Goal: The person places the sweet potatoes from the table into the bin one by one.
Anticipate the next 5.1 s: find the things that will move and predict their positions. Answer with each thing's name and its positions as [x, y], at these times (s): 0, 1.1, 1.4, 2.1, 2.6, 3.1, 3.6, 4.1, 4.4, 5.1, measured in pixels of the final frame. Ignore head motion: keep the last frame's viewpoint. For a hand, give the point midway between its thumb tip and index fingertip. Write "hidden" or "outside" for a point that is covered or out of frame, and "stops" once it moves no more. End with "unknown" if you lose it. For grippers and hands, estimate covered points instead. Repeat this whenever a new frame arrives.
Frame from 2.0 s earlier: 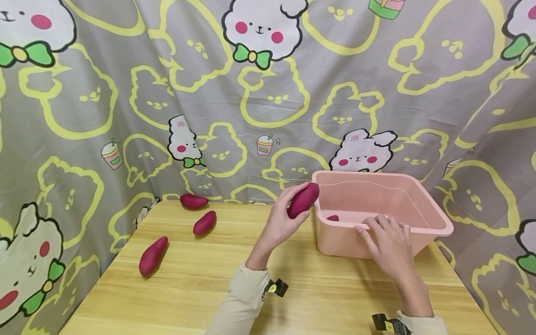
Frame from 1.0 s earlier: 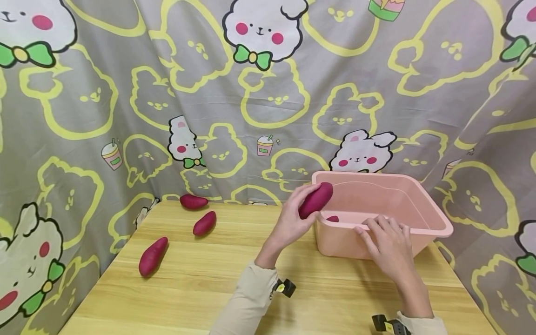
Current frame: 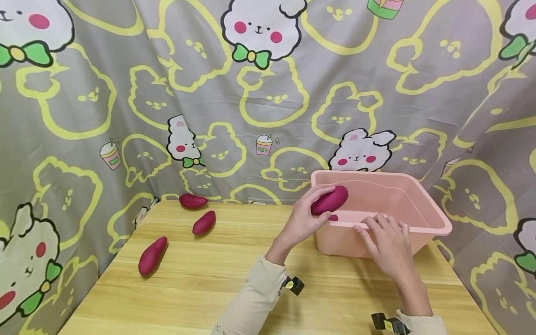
purple sweet potato: [330, 201] [339, 209] hidden hidden hidden hidden hidden hidden hidden hidden
left hand: [335, 201] [342, 208] [341, 207] [327, 205] [312, 209] [297, 211] [281, 209] [269, 205] [263, 203] [248, 200]

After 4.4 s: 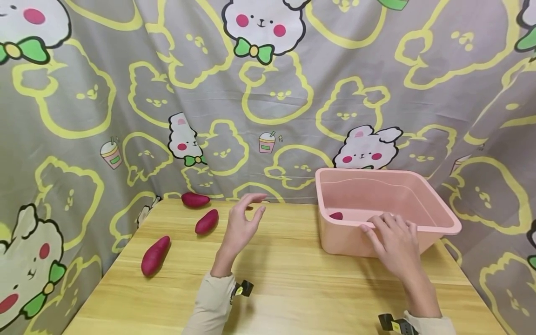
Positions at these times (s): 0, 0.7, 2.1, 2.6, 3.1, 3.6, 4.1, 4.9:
left hand: [266, 202] [251, 200] [228, 203] [220, 208] [215, 212] [214, 217] [211, 220] [210, 220]

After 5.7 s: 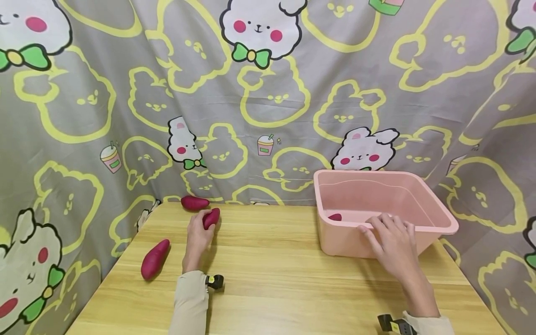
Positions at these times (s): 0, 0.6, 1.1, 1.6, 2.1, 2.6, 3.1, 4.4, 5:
purple sweet potato: [209, 220] [211, 215] [211, 209] [211, 205] [213, 201] [216, 199] [222, 197] [238, 196] [244, 196]
left hand: [210, 219] [213, 214] [213, 209] [212, 205] [214, 201] [217, 199] [225, 197] [240, 197] [247, 197]

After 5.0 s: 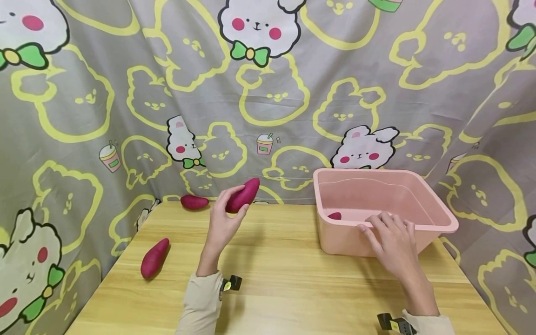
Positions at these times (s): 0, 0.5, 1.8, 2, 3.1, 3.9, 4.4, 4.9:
purple sweet potato: [243, 195] [249, 195] [272, 193] [277, 193] [299, 194] [317, 198] [325, 199] [332, 201]
left hand: [246, 196] [252, 196] [276, 195] [281, 195] [303, 196] [322, 200] [330, 200] [334, 203]

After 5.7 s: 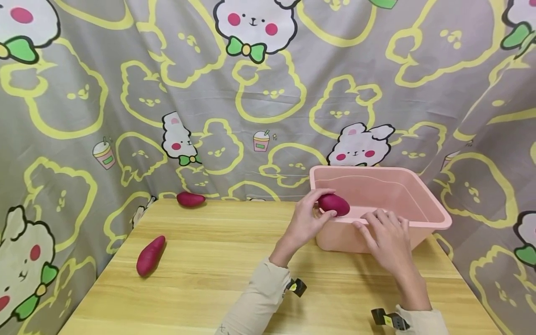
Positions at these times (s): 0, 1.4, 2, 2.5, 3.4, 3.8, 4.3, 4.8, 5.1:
left hand: [338, 203] [320, 206] [300, 210] [285, 210] [259, 215] [242, 209] [218, 207] [203, 208] [196, 211]

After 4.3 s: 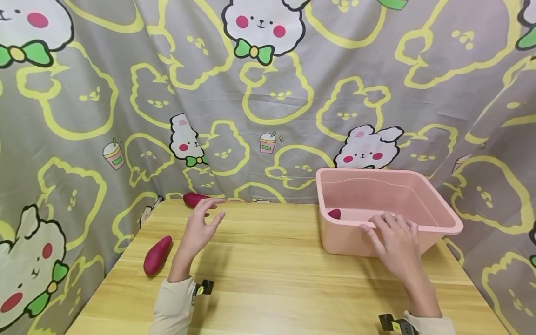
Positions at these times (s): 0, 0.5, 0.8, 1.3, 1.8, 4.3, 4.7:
left hand: [224, 208] [209, 209] [202, 212] [186, 221] [176, 228] unknown

